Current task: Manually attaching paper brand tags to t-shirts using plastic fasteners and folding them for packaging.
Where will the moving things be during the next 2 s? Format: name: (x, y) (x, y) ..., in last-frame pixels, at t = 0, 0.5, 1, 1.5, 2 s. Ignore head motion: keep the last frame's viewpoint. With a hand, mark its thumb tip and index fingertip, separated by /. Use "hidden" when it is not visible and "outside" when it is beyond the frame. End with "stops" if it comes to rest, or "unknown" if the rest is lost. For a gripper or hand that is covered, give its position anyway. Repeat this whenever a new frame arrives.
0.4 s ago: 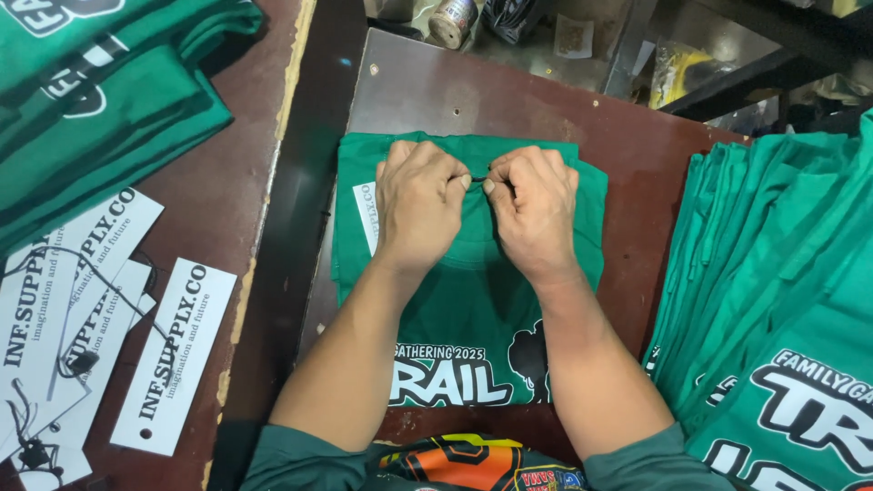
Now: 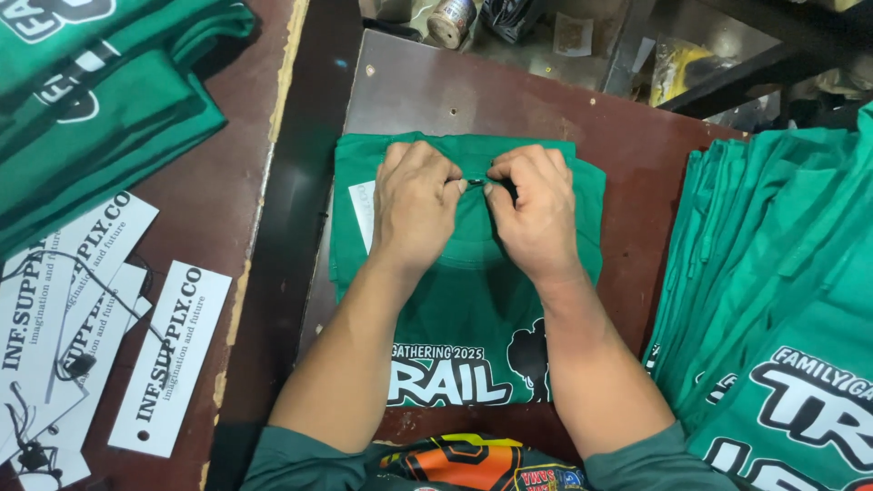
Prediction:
right hand: (487, 185)/(494, 182) (487, 179)/(495, 188) (482, 184)/(489, 175) (483, 179)/(492, 194) (508, 167)/(508, 181)

